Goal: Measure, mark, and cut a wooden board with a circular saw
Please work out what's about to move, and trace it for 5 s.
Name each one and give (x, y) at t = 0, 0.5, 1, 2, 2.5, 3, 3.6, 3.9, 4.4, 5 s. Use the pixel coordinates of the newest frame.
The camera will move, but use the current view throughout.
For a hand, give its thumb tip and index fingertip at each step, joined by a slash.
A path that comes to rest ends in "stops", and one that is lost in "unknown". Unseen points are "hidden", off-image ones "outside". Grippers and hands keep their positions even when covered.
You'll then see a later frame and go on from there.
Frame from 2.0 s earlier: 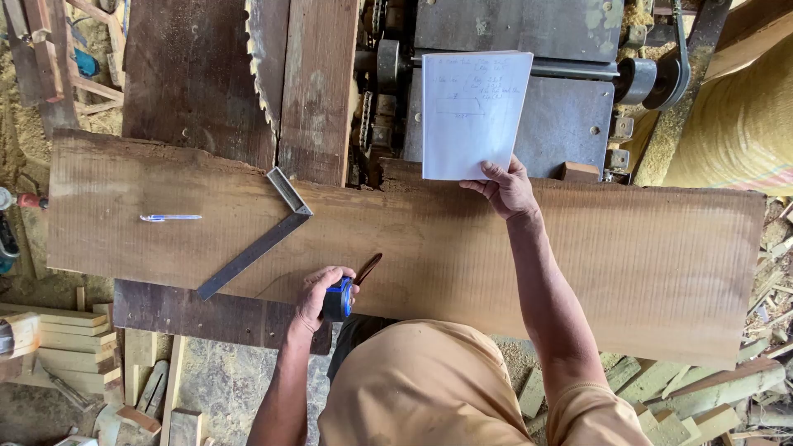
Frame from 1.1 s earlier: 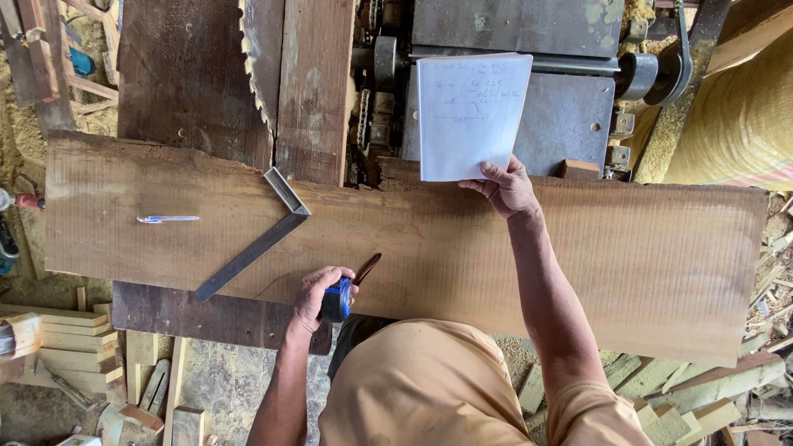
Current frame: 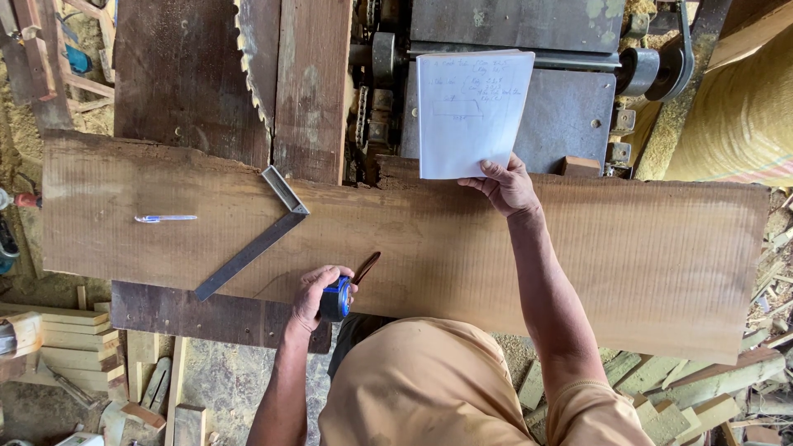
white paper notebook: (472, 114) (472, 115) (471, 113) (495, 88) (493, 87) (493, 87) (484, 102) (462, 144) (439, 160) (384, 205)
blue and black tape measure: (335, 300) (333, 300) (334, 299) (334, 300) (333, 301) (334, 302) (334, 303) (334, 302) (353, 270) hidden
left hand: (339, 271)/(350, 274) (339, 271)/(350, 274) (338, 271)/(349, 273) (338, 272)/(350, 274) (336, 272)/(350, 275) (336, 273)/(351, 275) (338, 273)/(352, 276) (338, 273)/(352, 276) (371, 263)/(346, 237) (359, 255)/(359, 263)
right hand: (482, 160)/(486, 150) (482, 159)/(486, 151) (482, 158)/(486, 150) (504, 118)/(520, 119) (501, 117)/(518, 121) (501, 118)/(517, 123) (508, 140)/(512, 137) (490, 194)/(495, 188) (473, 210)/(476, 200) (427, 238)/(430, 230)

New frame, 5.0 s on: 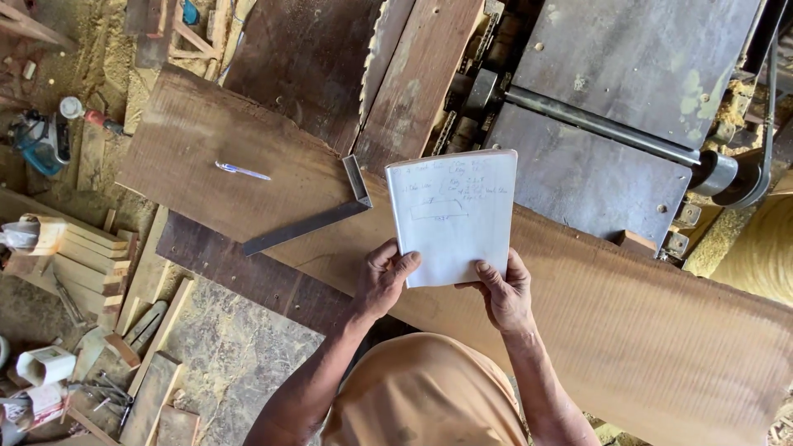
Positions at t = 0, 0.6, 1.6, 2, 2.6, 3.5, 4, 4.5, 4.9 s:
white paper notebook: (452, 218) (450, 218) (450, 217) (450, 217) (542, 142) (558, 148) (556, 155) stops
blue and black tape measure: hidden hidden hidden hidden (385, 272) (384, 271) (384, 272) (308, 297) (203, 322)
left hand: (415, 256)/(412, 264) (414, 254)/(411, 264) (415, 254)/(411, 265) (414, 253)/(413, 256) (394, 282)/(392, 256) (393, 279)/(391, 253) (402, 287)/(395, 250) (330, 306)/(307, 272) (204, 321)/(206, 298)
right hand: (481, 261)/(486, 254) (479, 259)/(483, 253) (478, 259)/(484, 251) (480, 259)/(483, 253) (556, 183)/(562, 179) (565, 178)/(574, 181) (468, 229)/(473, 208) (374, 226)/(369, 218) (249, 179)/(252, 177)

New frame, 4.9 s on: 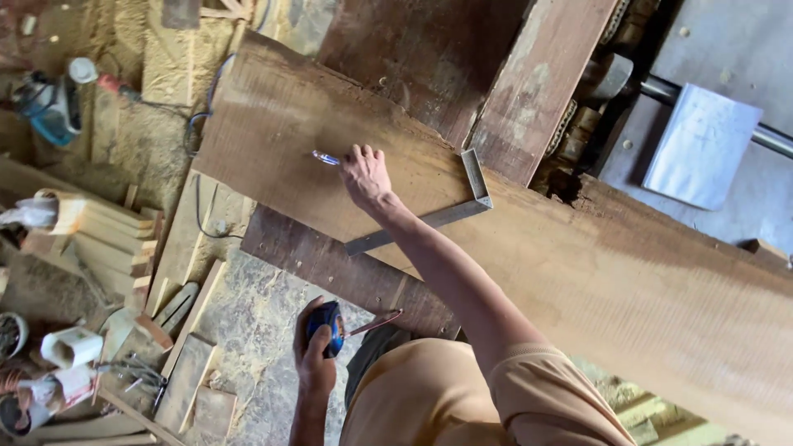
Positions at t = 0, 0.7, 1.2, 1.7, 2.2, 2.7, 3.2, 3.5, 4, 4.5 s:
blue and black tape measure: (326, 330) (320, 255) (504, 327) (627, 382) (521, 339) (578, 376) (716, 422) (734, 433) (701, 406) (611, 326)
blue and white pen: (335, 161) (433, 214) (580, 303) outside outside outside outside outside outside outside
left hand: (326, 329)/(321, 302) (329, 256)/(326, 226) (525, 352)/(550, 308) (625, 395)/(654, 382) (543, 363)/(568, 343) (552, 376)/(586, 363) outside/(762, 432) outside/(773, 441) (728, 432)/(748, 409) (643, 346)/(664, 310)
right hand: (346, 168)/(348, 165) (443, 232)/(440, 224) (551, 317)/(538, 311) outside outside outside outside outside outside outside

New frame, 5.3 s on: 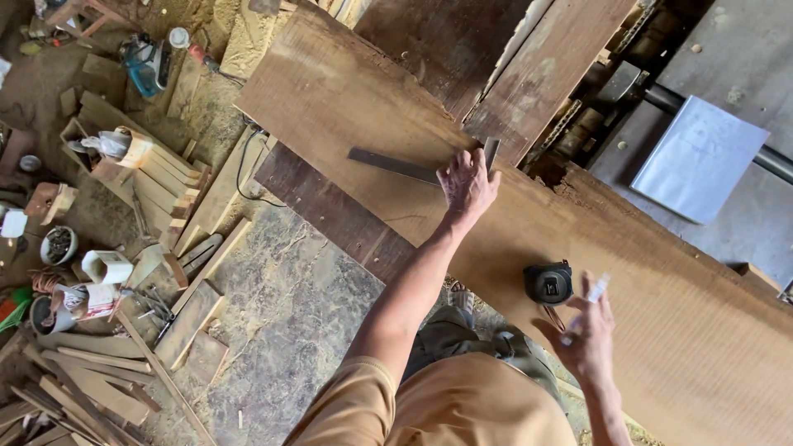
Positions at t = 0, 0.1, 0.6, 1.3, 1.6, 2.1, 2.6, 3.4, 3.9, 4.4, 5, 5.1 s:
blue and white pen: (586, 307) (562, 282) (644, 369) outside outside outside outside outside outside outside outside outside
metal try square: (424, 173) (426, 174) (612, 240) outside outside outside outside outside outside outside outside outside
left hand: (494, 170)/(478, 159) (494, 174)/(479, 151) (586, 328)/(592, 308) outside outside outside outside outside outside outside outside outside
right hand: (535, 326)/(564, 304) (528, 297)/(547, 289) (608, 351)/(633, 360) outside outside outside outside outside outside outside outside outside

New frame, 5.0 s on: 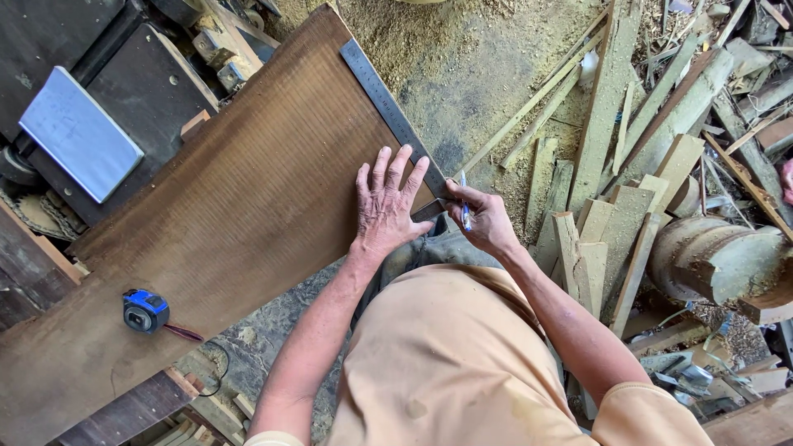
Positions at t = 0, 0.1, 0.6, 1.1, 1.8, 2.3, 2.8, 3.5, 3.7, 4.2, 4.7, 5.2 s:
blue and black tape measure: (145, 311) (145, 311) (145, 311) (145, 311) (151, 310) (174, 318) (172, 321) (107, 361) (97, 386) (100, 382) stops
blue and white pen: (465, 202) (464, 202) (488, 203) (445, 195) (274, 265) (175, 278) (450, 110) (276, 228) (229, 260) (129, 326) (143, 323) (144, 323)
metal try square: (398, 123) (398, 122) (400, 152) (118, 172) (23, 210) stops
left hand: (426, 222)/(426, 161) (426, 221)/(427, 159) (419, 224)/(414, 218) (173, 221)/(156, 214) (171, 314)/(112, 298) (156, 348)/(148, 300) (172, 333)/(177, 299) (97, 371)/(108, 358) (82, 382)/(97, 376) (79, 376)/(94, 373) stops
right hand: (449, 205)/(447, 183) (449, 206)/(446, 184) (459, 189)/(450, 180) (428, 190)/(416, 178) (260, 273)/(258, 268) (164, 308)/(174, 290) (426, 109)/(440, 108) unknown

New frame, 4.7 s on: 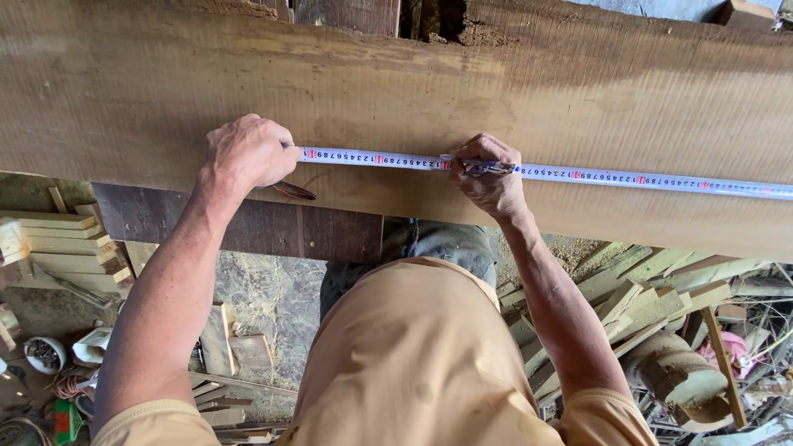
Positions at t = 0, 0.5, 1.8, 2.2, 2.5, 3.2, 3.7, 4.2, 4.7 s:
blue and black tape measure: (280, 166) (281, 163) (316, 289) (326, 253) (341, 223) (499, 190) (556, 180) (569, 181) (584, 183)
blue and white pen: (483, 166) (483, 167) (288, 287) (398, 237) (487, 215) (606, 195) (613, 214) (525, 192) (487, 159)
left hand: (288, 150)/(296, 157) (288, 150)/(295, 157) (331, 247)/(340, 240) (317, 214)/(323, 214) (327, 186)/(333, 184) (466, 156)/(478, 153) (530, 148)/(548, 148) (537, 151)/(553, 154) (542, 157)/(559, 161)
right hand: (450, 160)/(458, 160) (452, 158)/(458, 158) (260, 306)/(256, 290) (379, 239)/(364, 234) (463, 210)/(449, 210) (578, 187)/(564, 177) (590, 210)/(574, 176) (492, 193)/(484, 185) (464, 160)/(460, 154)

